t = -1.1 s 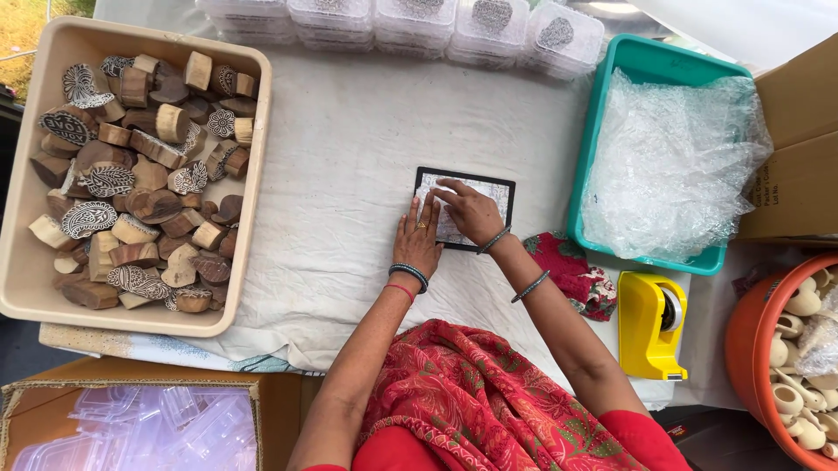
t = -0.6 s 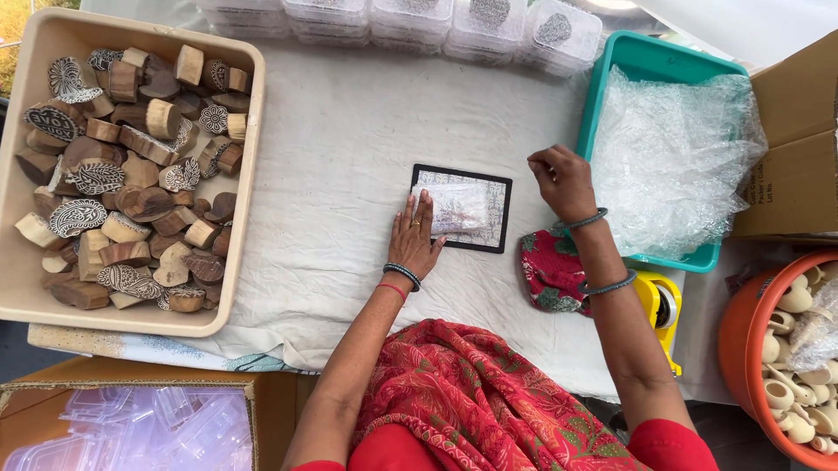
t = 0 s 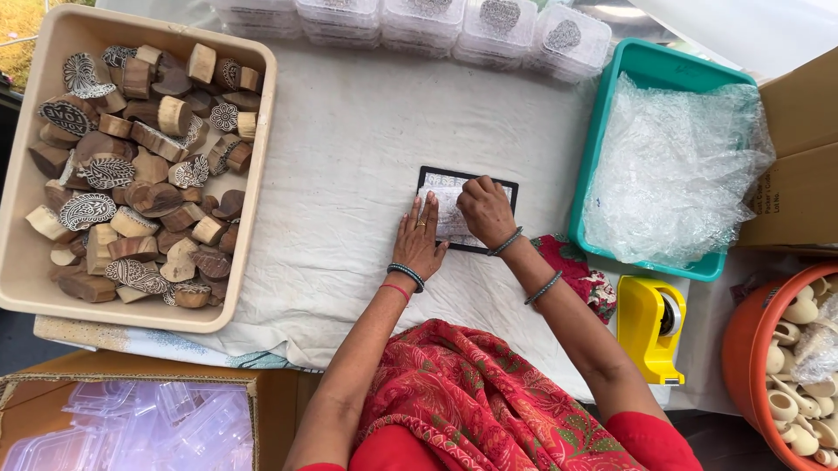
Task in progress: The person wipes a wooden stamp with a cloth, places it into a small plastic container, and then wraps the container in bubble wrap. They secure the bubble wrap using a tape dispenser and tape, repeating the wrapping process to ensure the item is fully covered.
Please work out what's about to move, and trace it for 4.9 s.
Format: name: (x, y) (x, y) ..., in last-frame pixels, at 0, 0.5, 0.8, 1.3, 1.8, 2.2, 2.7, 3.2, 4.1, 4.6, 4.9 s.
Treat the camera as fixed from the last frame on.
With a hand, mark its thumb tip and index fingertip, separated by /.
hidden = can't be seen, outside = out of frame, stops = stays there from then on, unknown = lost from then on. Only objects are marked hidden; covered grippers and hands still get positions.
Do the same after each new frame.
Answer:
left hand: (446, 242)/(434, 196) (446, 243)/(435, 196) (445, 247)/(438, 199) (407, 219)/(397, 192) (438, 238)/(426, 199) (415, 221)/(439, 195) (432, 222)/(434, 183) (442, 224)/(447, 185) (432, 222)/(448, 182) (430, 228)/(444, 194) (434, 227)/(445, 194)
right hand: (459, 205)/(463, 203) (767, 102)/(767, 99) (535, 190)/(535, 160) (442, 236)/(438, 205) (448, 236)/(448, 197) (465, 246)/(487, 191) (479, 248)/(506, 206) (683, 356)/(678, 355) (668, 387)/(664, 388) (635, 297)/(636, 298) (467, 200)/(472, 204)

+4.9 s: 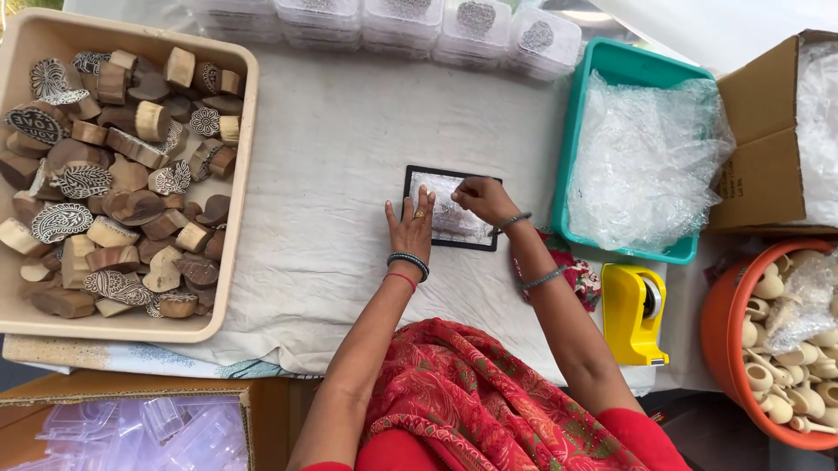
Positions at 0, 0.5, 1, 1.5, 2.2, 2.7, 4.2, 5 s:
bubble-wrapped small plastic container: (448, 211) (448, 207) (450, 207) (456, 194) (454, 192) (446, 196) (446, 204) (445, 205)
left hand: (421, 225)/(431, 191) (417, 226)/(428, 192) (407, 233)/(434, 197) (433, 227)/(433, 193) (426, 231)/(432, 191) (412, 230)/(427, 195) (420, 198)/(408, 184) (418, 206)/(407, 179)
right hand: (453, 195)/(458, 200) (440, 192)/(454, 190) (494, 197)/(505, 194) (663, 326)/(662, 325) (659, 350)/(658, 352) (648, 376)/(657, 376) (476, 196)/(489, 191) (473, 212)/(490, 186)

